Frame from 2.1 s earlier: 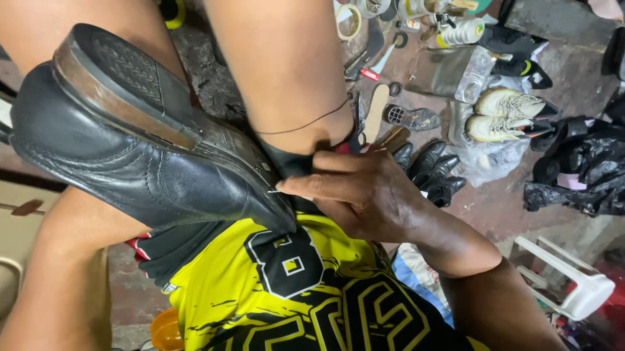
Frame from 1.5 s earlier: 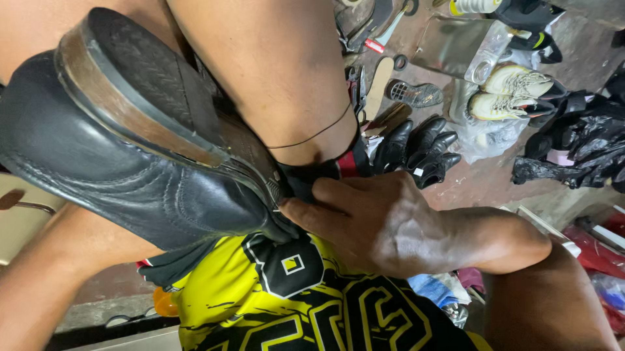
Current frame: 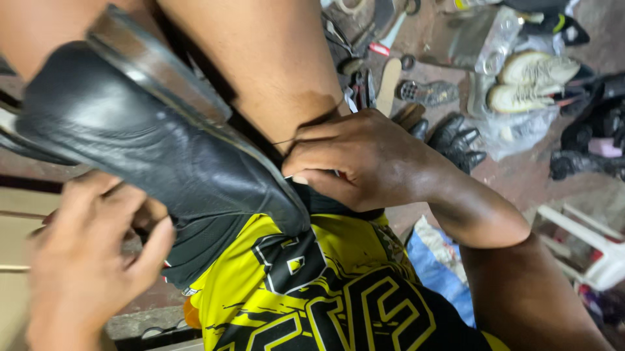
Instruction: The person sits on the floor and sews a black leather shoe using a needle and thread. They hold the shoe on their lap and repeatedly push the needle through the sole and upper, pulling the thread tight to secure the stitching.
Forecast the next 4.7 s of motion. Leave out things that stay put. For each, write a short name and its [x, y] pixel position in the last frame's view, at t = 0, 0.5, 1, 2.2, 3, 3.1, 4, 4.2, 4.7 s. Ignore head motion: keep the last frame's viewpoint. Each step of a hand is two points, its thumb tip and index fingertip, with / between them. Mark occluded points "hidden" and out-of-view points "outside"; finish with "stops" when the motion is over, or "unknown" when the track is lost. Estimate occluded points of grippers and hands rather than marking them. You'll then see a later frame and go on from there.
black leather shoe: [156, 137] [159, 143] [154, 149] [158, 136] [205, 131] [198, 133] [137, 161] [136, 160] [144, 174]
stitching awl needle: hidden [301, 175] [278, 189] [322, 158] [336, 197] [340, 189] [288, 211] [308, 206] [260, 176]
black thread: [308, 130] [278, 148] [297, 134] [304, 132] [307, 129] [304, 132] [191, 203] [189, 206] [167, 234]
left hand: [157, 210]/[136, 183] [24, 232]/[48, 223] [198, 191]/[199, 181] [207, 190]/[205, 161] [290, 185]/[293, 178] [258, 199]/[249, 185] [174, 219]/[171, 188] [173, 219]/[169, 189] [156, 237]/[152, 221]
right hand: [302, 174]/[295, 171] [298, 180]/[288, 177] [298, 188]/[283, 181] [330, 161]/[369, 137] [327, 223]/[321, 191] [322, 196]/[303, 171] [273, 215]/[269, 206] [290, 217]/[287, 213] [269, 185]/[235, 129]

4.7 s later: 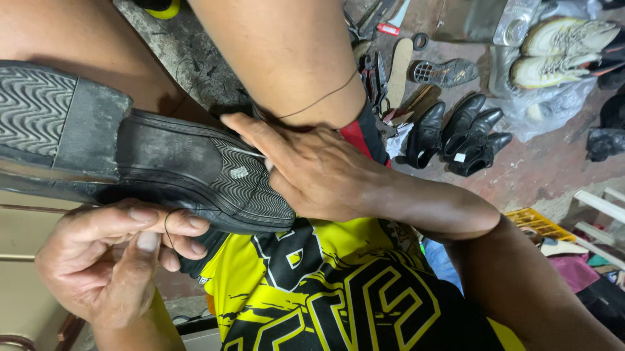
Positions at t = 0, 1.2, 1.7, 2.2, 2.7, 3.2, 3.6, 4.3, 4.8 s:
black leather shoe: [127, 156] [119, 157] [109, 159] [126, 162] [139, 154] [144, 154] [135, 144] [141, 145] [142, 142]
stitching awl needle: [256, 155] [291, 200] [290, 208] [281, 211] [273, 213] [296, 179] [291, 179] [295, 175] [285, 168]
black thread: [168, 224] [303, 116] [226, 213] [279, 234] [275, 220] [293, 175] [286, 174] [282, 172] [340, 121]
left hand: [148, 225]/[142, 208] [177, 214]/[181, 195] [268, 239]/[231, 170] [275, 240]/[226, 146] [276, 229]/[247, 146] [161, 215]/[164, 204] [70, 217]/[72, 199] [182, 217]/[185, 186] [187, 200]/[189, 172]
right hand: [267, 166]/[223, 103] [282, 223]/[280, 216] [265, 226]/[263, 211] [534, 1]/[520, 14] [293, 207]/[270, 175] [260, 224]/[253, 157] [252, 217]/[249, 159] [263, 216]/[254, 152] [296, 210]/[277, 139]

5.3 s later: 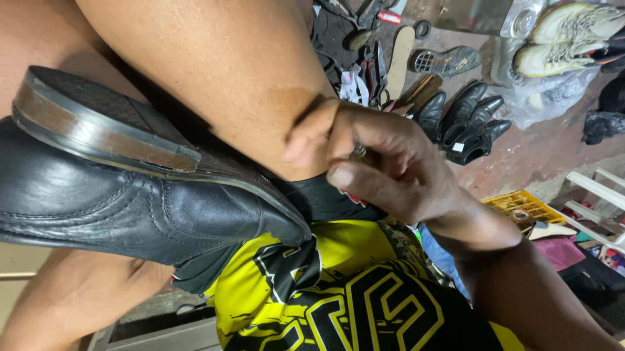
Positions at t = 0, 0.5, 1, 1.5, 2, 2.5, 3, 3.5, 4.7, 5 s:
black leather shoe: [132, 175] [129, 185] [127, 182] [114, 215] [100, 226] [120, 201] [112, 194] [94, 191] [114, 201] [124, 193]
stitching awl needle: [358, 150] [300, 172] [294, 178] [326, 166] [234, 264] [251, 229] [249, 224] hidden [290, 200] [275, 213]
black thread: [333, 129] [332, 126] [279, 162] [305, 145] [333, 128] [333, 128] [333, 128] [333, 128] [341, 112] [343, 109]
left hand: [171, 260]/[169, 219] [193, 252]/[189, 207] [195, 281]/[192, 221] [172, 273]/[137, 224] [168, 280]/[130, 224] [212, 263]/[193, 231] [232, 254]/[218, 228] [231, 255]/[208, 223] [128, 256]/[127, 246] [144, 254]/[148, 233]
right hand: [325, 182]/[336, 192] [272, 183]/[301, 197] [266, 188]/[281, 198] [343, 180]/[320, 166] [279, 255]/[244, 253] [299, 236]/[262, 226] [287, 236]/[259, 217] [257, 222]/[260, 217] [292, 211]/[266, 198] [285, 211]/[273, 209]

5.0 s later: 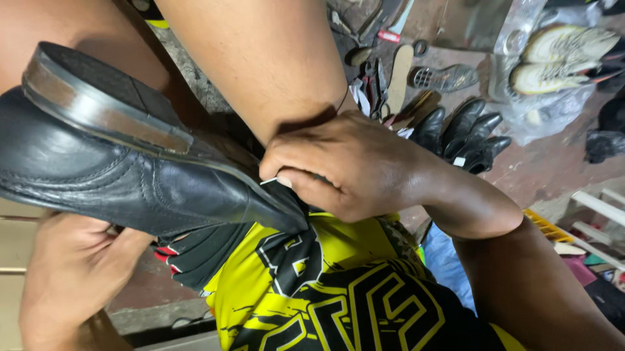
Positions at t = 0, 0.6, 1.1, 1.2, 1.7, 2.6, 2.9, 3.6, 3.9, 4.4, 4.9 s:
black leather shoe: [132, 156] [137, 159] [144, 160] [149, 161] [146, 148] [162, 123] [152, 135] [129, 168] [109, 149] [115, 164] [129, 163]
stitching awl needle: [273, 179] [267, 181] [265, 182] [267, 180] [277, 171] [330, 152] [298, 184] [334, 213] [245, 203] [268, 197] [291, 192]
black thread: [344, 99] [335, 100] [331, 103] [327, 107] [282, 147] [314, 119] [231, 211] [288, 216] [230, 212] [270, 152] [275, 184]
left hand: [145, 227]/[151, 209] [173, 203]/[172, 183] [198, 202]/[195, 183] [200, 203]/[197, 185] [196, 197]/[195, 163] [291, 171]/[293, 153] [223, 213]/[224, 205] [254, 244]/[235, 178] [278, 242]/[214, 150] [283, 242]/[201, 125] [99, 243]/[31, 217]
right hand: [283, 178]/[272, 176] [276, 182]/[269, 178] [272, 183]/[267, 179] [274, 182]/[268, 175] [289, 179]/[314, 151] [324, 179]/[349, 152] [291, 188]/[273, 163] [306, 243]/[303, 235] [268, 189]/[268, 181] [390, 141]/[379, 119] [275, 230]/[251, 170]

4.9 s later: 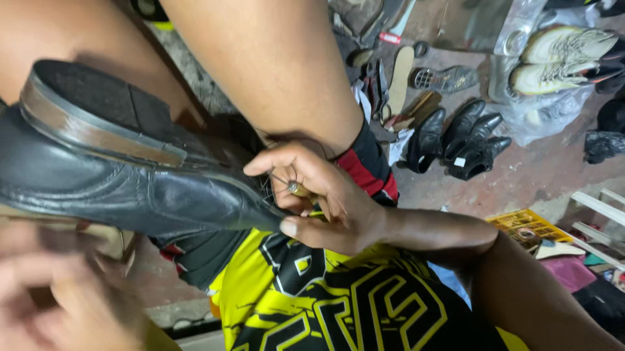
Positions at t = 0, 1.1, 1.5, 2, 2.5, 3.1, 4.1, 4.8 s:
black leather shoe: [132, 161] [138, 163] [136, 171] [144, 184] [152, 178] [134, 171] [154, 197] [143, 205]
stitching awl needle: [295, 188] [292, 186] [290, 189] [285, 185] [333, 159] [277, 138] [365, 70] [240, 244]
black thread: [278, 181] [278, 176] [276, 184] [338, 128] [285, 150] [287, 131] [203, 131] [203, 131]
left hand: [103, 241]/[35, 216] [173, 235]/[174, 209] [181, 229]/[181, 198] [182, 234]/[177, 210] [173, 253]/[179, 238] [189, 241]/[191, 204] [183, 252]/[164, 216] [185, 256]/[162, 208]
right hand: [279, 227]/[254, 167] [259, 232]/[248, 176] [251, 231]/[237, 166] [283, 235]/[250, 142] [292, 182]/[311, 180] [251, 148]/[284, 172] [383, 109]/[363, 90] [294, 243]/[250, 234]

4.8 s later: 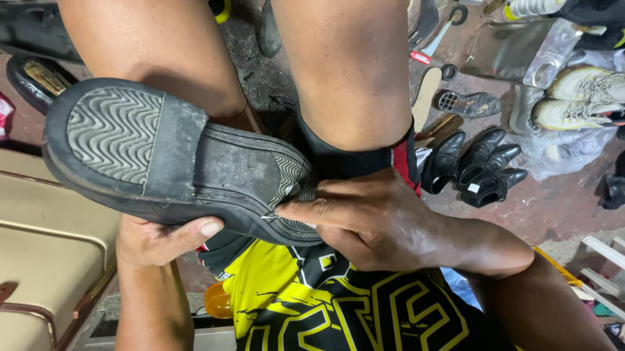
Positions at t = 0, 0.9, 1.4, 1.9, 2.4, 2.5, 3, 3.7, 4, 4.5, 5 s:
black leather shoe: [181, 171] [187, 143] [183, 135] [191, 132] [193, 136] [192, 132] [194, 136] [184, 140] [190, 147] [197, 137] [195, 101]
stitching awl needle: [272, 214] [284, 176] [293, 173] [302, 171] [325, 154] [327, 155] [300, 167] [298, 169] [296, 170] [340, 135] [370, 139]
black thread: [244, 109] hidden hidden hidden hidden hidden hidden hidden hidden [311, 155] [351, 141]
left hand: [210, 226]/[197, 176] [262, 209]/[246, 185] [263, 204]/[241, 177] [93, 188]/[108, 177] [202, 198]/[210, 181] [190, 187]/[194, 180] [194, 184]/[206, 182] [224, 194]/[228, 165] [224, 195]/[230, 160] [206, 186]/[216, 173] [328, 182]/[327, 147]
right hand: [322, 223]/[284, 205] [316, 191]/[293, 177] [305, 184]/[297, 173] [306, 169]/[308, 163] [320, 163]/[306, 160] [322, 163]/[304, 161] [311, 164]/[305, 163] [312, 180]/[298, 166] [309, 176]/[313, 162] [356, 141]/[407, 128] [358, 163]/[403, 144]

